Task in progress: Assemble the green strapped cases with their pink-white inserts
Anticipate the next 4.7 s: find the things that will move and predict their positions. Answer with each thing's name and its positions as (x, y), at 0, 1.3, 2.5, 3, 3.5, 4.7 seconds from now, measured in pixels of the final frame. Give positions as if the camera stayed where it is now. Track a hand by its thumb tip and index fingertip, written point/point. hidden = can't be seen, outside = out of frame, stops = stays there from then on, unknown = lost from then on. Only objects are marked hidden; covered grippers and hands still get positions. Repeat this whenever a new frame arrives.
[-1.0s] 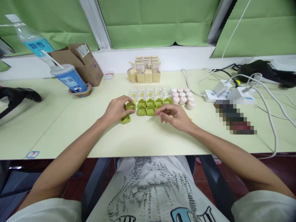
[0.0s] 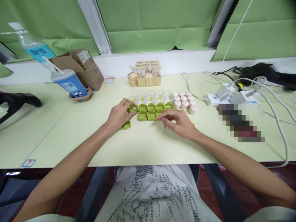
green plastic case: (126, 125) (152, 136) (152, 130) (151, 129) (153, 125) (157, 129)
short yellow strap: hidden (185, 123) hidden hidden (153, 125) (152, 125)
left hand: (135, 113)/(135, 106) (153, 144)/(157, 132) (155, 136)/(155, 121) (157, 137)/(154, 119) (155, 131)/(152, 117) (154, 125)/(149, 128)
right hand: (162, 120)/(158, 121) (184, 125)/(178, 126) (157, 132)/(154, 136) (158, 132)/(153, 133) (153, 127)/(151, 121) (153, 128)/(154, 124)

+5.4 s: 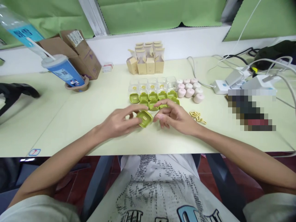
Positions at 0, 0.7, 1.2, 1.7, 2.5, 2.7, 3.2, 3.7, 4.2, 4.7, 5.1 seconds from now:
green case with yellow strap: (134, 98) (134, 98) (134, 98) (134, 98) (127, 102) (120, 101) (126, 103) (126, 105) (130, 102) (134, 101) (134, 99)
green plastic case: (144, 119) (135, 110) (136, 107) (133, 109) (131, 114) stops
short yellow strap: (145, 119) hidden hidden hidden (131, 113) stops
left hand: (141, 123)/(140, 124) (136, 114)/(134, 111) (135, 110)/(133, 110) (132, 114)/(131, 114) (123, 104)/(125, 101) (119, 104)/(119, 99) (119, 104)/(124, 98) (127, 106)/(131, 101) (127, 108)/(133, 100) (132, 103)/(134, 100) (134, 100)/(133, 98)
right hand: (156, 117)/(155, 109) (160, 117)/(157, 118) (160, 117)/(157, 119) (160, 118)/(157, 120) (160, 120)/(156, 122) stops

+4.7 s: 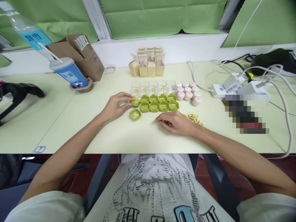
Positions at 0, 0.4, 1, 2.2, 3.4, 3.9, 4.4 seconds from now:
green plastic case: (135, 115) (135, 115) (135, 115) (134, 109) (135, 107) (136, 107) hidden
short yellow strap: (135, 115) (135, 115) (135, 115) (134, 104) (134, 102) hidden hidden
left hand: (133, 104)/(135, 101) (136, 102)/(135, 100) (136, 100)/(135, 98) (136, 111)/(131, 108) (136, 106)/(133, 107) (142, 105)/(142, 102) (144, 101)/(148, 100)

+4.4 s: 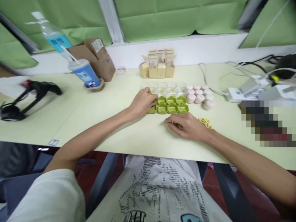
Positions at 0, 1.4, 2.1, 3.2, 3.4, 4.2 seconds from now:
green plastic case: (152, 109) (148, 126) (168, 106) (169, 108) (167, 112) (169, 103)
short yellow strap: hidden (200, 120) (177, 103) hidden hidden (170, 109)
left hand: (154, 102)/(157, 101) (150, 131)/(155, 129) (174, 114)/(184, 84) (175, 116)/(185, 87) (179, 119)/(187, 90) (177, 109)/(187, 82)
right hand: (171, 123)/(166, 126) (207, 118)/(203, 120) (181, 109)/(170, 113) (173, 111)/(163, 116) (172, 113)/(166, 121) (175, 106)/(177, 103)

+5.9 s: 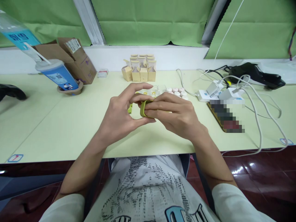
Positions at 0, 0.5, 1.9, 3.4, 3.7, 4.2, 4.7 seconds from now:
green plastic case: (145, 109) (149, 108) (147, 118) (136, 97) (132, 101) (134, 102) (135, 103)
short yellow strap: hidden (150, 109) (142, 107) (135, 99) hidden hidden hidden
left hand: (155, 118)/(155, 89) (159, 117)/(153, 90) (152, 103)/(141, 110) (123, 95)/(123, 95) (125, 100)/(126, 100) (126, 101)/(125, 102) (128, 101)/(126, 103)
right hand: (151, 113)/(144, 120) (148, 112)/(152, 90) (143, 113)/(149, 109) (137, 96)/(135, 95) (136, 97)/(134, 100) (135, 101)/(133, 104) (139, 99)/(135, 101)

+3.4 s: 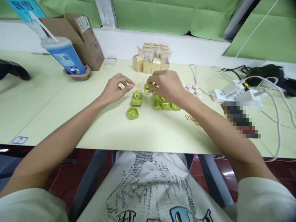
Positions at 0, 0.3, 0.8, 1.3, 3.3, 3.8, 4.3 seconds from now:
green plastic case: (149, 88) (144, 92) (145, 94) (146, 95) (148, 96) stops
left hand: (135, 85)/(134, 85) (136, 91)/(136, 91) (137, 92)/(134, 93) (139, 92)/(136, 94) (140, 98)/(139, 95) (139, 96)/(139, 92) (141, 127)/(140, 124)
right hand: (150, 87)/(147, 86) (148, 89)/(145, 92) (146, 93)/(143, 96) (150, 91)/(145, 93) (181, 102)/(177, 106) (181, 100)/(176, 100) (187, 120)/(189, 118)

